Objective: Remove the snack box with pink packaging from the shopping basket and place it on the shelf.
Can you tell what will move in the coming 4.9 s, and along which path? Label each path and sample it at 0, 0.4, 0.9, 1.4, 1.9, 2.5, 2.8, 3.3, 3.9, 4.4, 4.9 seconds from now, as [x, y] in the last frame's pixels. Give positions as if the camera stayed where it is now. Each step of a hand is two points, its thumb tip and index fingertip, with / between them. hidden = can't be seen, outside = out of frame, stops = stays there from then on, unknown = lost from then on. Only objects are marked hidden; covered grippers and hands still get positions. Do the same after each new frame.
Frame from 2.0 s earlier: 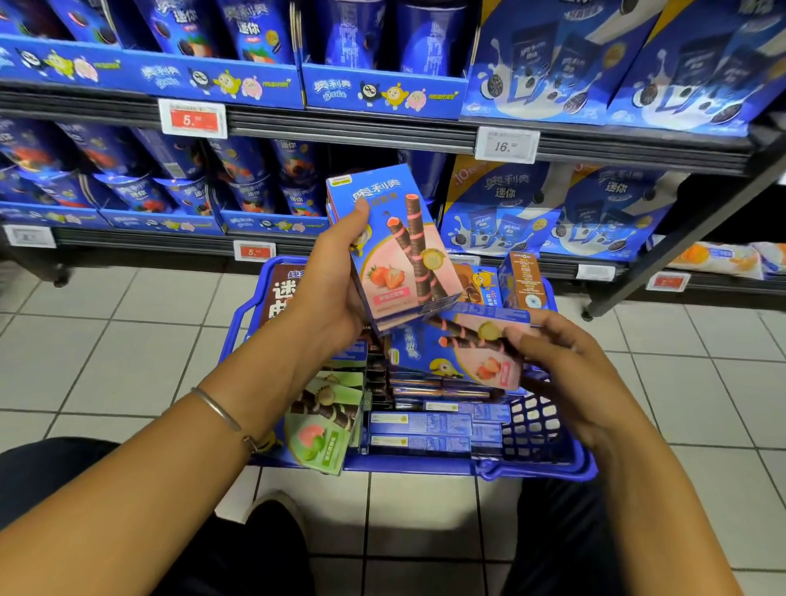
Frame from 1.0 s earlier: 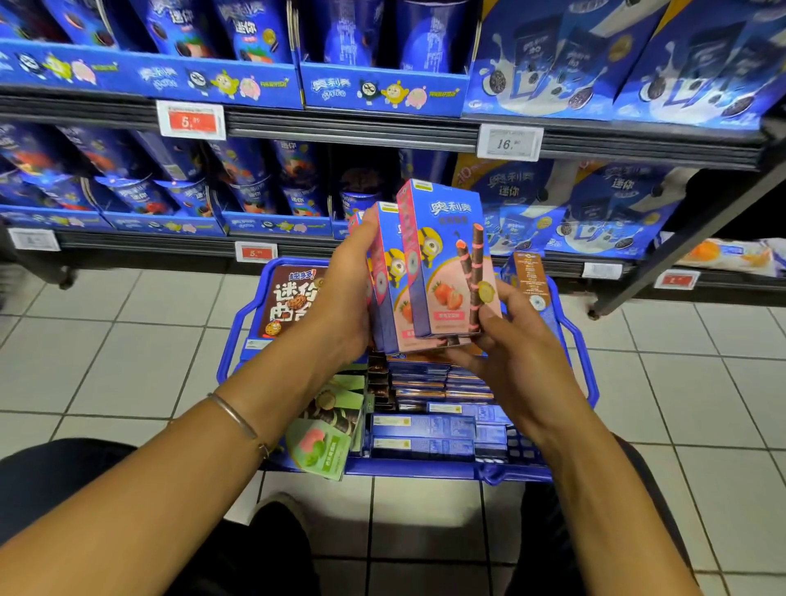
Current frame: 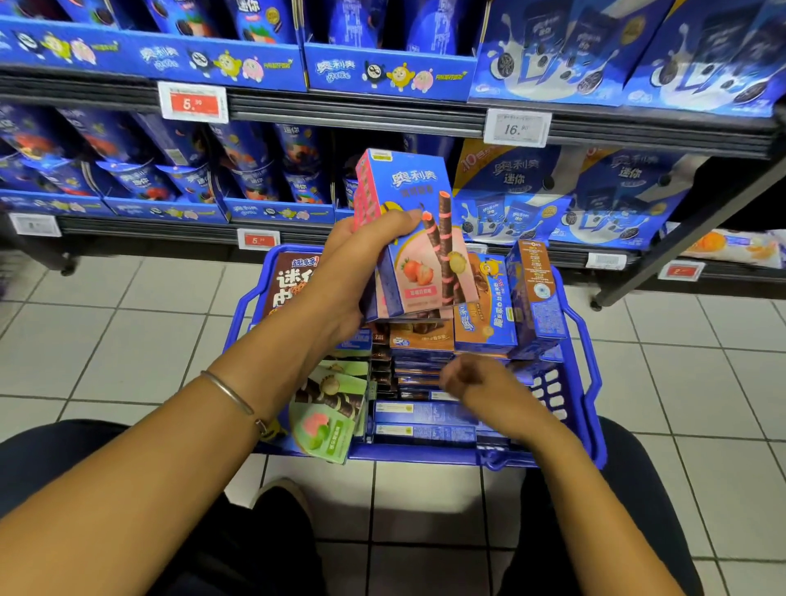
pink and blue strawberry wafer roll box: [415, 234] [418, 236] [390, 195] [401, 231] [391, 245] [381, 207] [321, 121] hidden hidden hidden hidden
pink and blue strawberry wafer roll box: [424, 412] [417, 400] [494, 292] [470, 224] [452, 235] [430, 207] [373, 74] hidden hidden hidden hidden
pink and blue strawberry wafer roll box: [378, 295] [378, 298] [374, 277] [383, 290] [369, 247] [355, 206] hidden hidden hidden hidden hidden
left hand: [415, 221]/[411, 227] [422, 222]/[428, 232] [380, 175]/[385, 188] [427, 200]/[452, 219] [346, 195]/[401, 221] [388, 191]/[385, 212] [322, 111]/[338, 131] unknown
right hand: [447, 382]/[439, 381] [438, 416]/[435, 392] [518, 288]/[503, 295] [515, 221]/[471, 223] [473, 248]/[445, 249] [447, 233]/[437, 239] [402, 165]/[397, 206] unknown

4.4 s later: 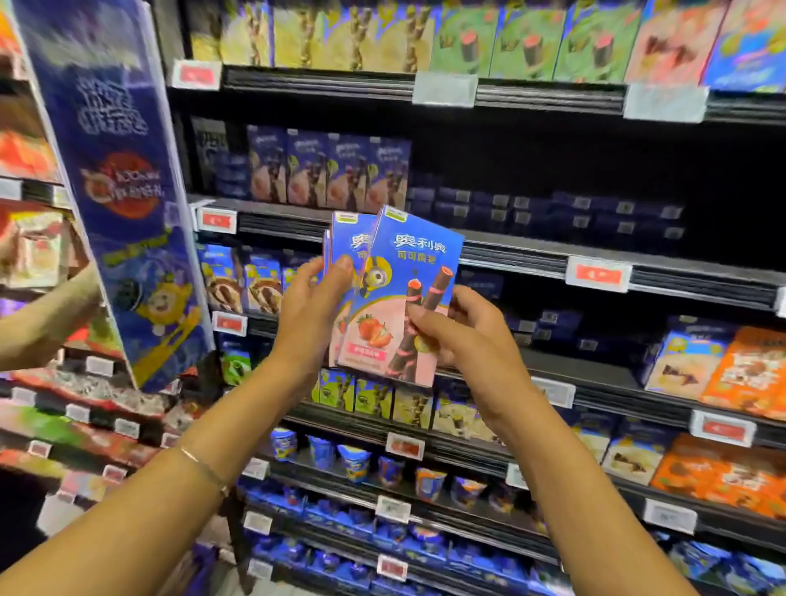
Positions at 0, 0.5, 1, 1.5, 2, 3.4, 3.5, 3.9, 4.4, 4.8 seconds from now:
pink and blue strawberry wafer roll box: [350, 252] [270, 176] [194, 133] [181, 123] [178, 123] [176, 130] [174, 129] [181, 133] [212, 135] [288, 150]
pink and blue strawberry wafer roll box: [400, 296] [363, 191] [275, 162] [288, 160] [284, 156] [285, 170] [285, 169] [269, 169] [257, 159] [246, 150]
left hand: [352, 259]/[350, 265] [223, 166]/[234, 175] [166, 125]/[187, 138] [182, 121]/[199, 123] [190, 125]/[201, 132] [197, 134]/[209, 143] [198, 134]/[209, 141] [204, 137]/[215, 144] [203, 125]/[238, 144] [201, 130]/[211, 150]
right hand: [412, 312]/[415, 305] [369, 214]/[373, 205] [286, 177]/[308, 176] [265, 175]/[280, 178] [267, 175]/[275, 182] [275, 157]/[280, 126] [274, 154]/[282, 127] [282, 118]/[284, 131] [254, 143]/[268, 162] [324, 157]/[336, 160]

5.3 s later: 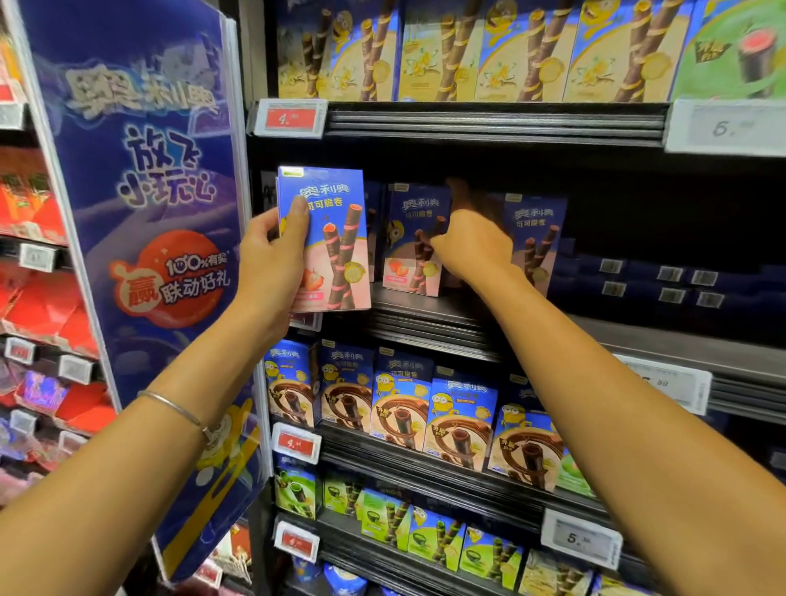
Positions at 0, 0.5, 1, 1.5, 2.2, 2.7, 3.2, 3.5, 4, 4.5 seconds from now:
pink and blue strawberry wafer roll box: [325, 240] [332, 239] [360, 240] [422, 232] [476, 244] [463, 243] stops
pink and blue strawberry wafer roll box: hidden hidden [318, 206] [363, 229] [381, 228] [391, 224] [516, 243] [547, 255] [537, 253] [530, 250]
left hand: [297, 199]/[304, 216] [302, 198]/[304, 214] [330, 200]/[331, 212] [354, 200]/[352, 202] [359, 222]/[351, 200] [368, 215]/[362, 198] [456, 210]/[419, 193] [418, 242]/[333, 204] [408, 252]/[318, 219] [397, 258]/[318, 222]
right hand: [423, 234]/[452, 175] [432, 244]/[438, 237] [381, 200]/[391, 194] [434, 210]/[457, 173] [494, 238]/[512, 182] [489, 223]/[512, 179] [535, 227]/[552, 181] [563, 249]/[586, 215] [555, 264]/[574, 235] [552, 276]/[568, 226]

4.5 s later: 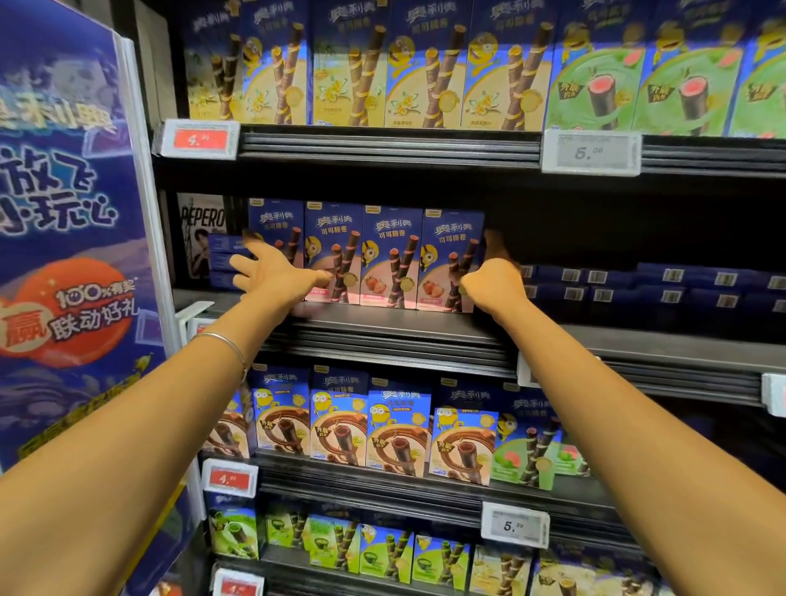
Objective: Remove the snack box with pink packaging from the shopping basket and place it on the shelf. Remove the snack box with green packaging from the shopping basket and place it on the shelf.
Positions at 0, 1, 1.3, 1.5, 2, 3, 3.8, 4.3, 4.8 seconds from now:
left hand: [327, 275]/[243, 243] [334, 247]/[279, 219] [376, 344]/[343, 311] [398, 534]/[378, 492] outside outside outside outside outside
right hand: [471, 283]/[481, 237] [477, 251]/[509, 238] [539, 347]/[540, 323] [575, 553]/[561, 520] outside outside outside outside outside

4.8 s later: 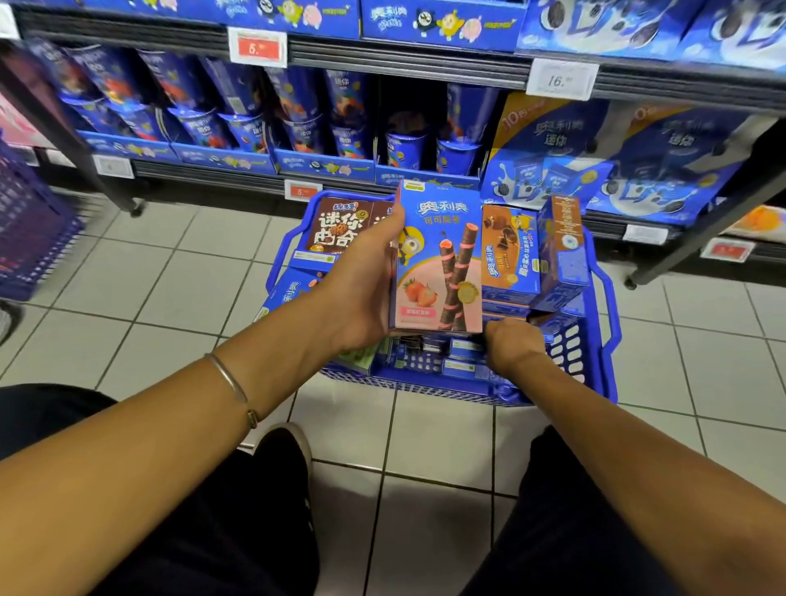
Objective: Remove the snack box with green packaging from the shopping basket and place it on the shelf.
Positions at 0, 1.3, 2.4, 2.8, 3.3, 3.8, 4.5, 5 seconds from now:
pink and blue strawberry wafer roll box: [437, 258] [429, 255] [413, 222] [400, 207] [377, 205] [359, 183] [366, 176] [361, 163]
pink and blue strawberry wafer roll box: [469, 349] [466, 347] [487, 222] [442, 229] [421, 217] [406, 201] [415, 204] [417, 180]
pink and blue strawberry wafer roll box: [464, 370] [464, 370] [464, 370] [464, 370] [464, 370] [460, 364] [466, 369] [458, 343]
left hand: [403, 210]/[450, 242] [393, 209]/[443, 239] [405, 162]/[442, 206] [461, 222]/[461, 222] [446, 225]/[441, 219] [425, 197]/[423, 206] [437, 200]/[437, 208] [427, 171]/[435, 187]
right hand: [498, 347]/[495, 334] [490, 344]/[482, 337] [534, 215]/[518, 224] [495, 219]/[492, 218] [473, 227]/[468, 264] [456, 370]/[462, 350] [487, 374]/[480, 354] [486, 326]/[472, 309]

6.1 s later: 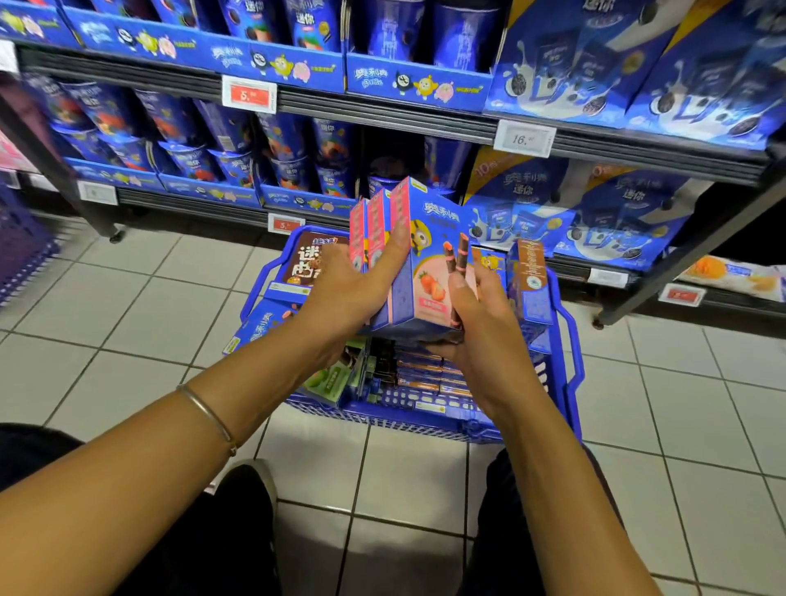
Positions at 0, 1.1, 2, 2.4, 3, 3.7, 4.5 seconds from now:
pink and blue strawberry wafer roll box: [359, 240] [346, 263] [346, 278] [354, 273] [329, 249] [350, 187] outside
pink and blue strawberry wafer roll box: [379, 246] [361, 291] [361, 295] [369, 290] [344, 268] [380, 193] outside
pink and blue strawberry wafer roll box: [430, 258] [400, 247] [396, 239] [408, 234] [382, 209] [389, 196] outside
pink and blue strawberry wafer roll box: [445, 410] [445, 410] [438, 410] [410, 400] [522, 238] [440, 186] outside
left hand: [409, 224]/[398, 259] [395, 229]/[411, 238] [390, 221]/[408, 237] [402, 213]/[419, 230] [368, 185]/[387, 194] [401, 179]/[398, 194] outside
right hand: [450, 273]/[442, 261] [450, 410]/[446, 393] [421, 412]/[428, 414] [429, 423]/[421, 403] [534, 267]/[527, 253] [448, 223]/[430, 219] outside

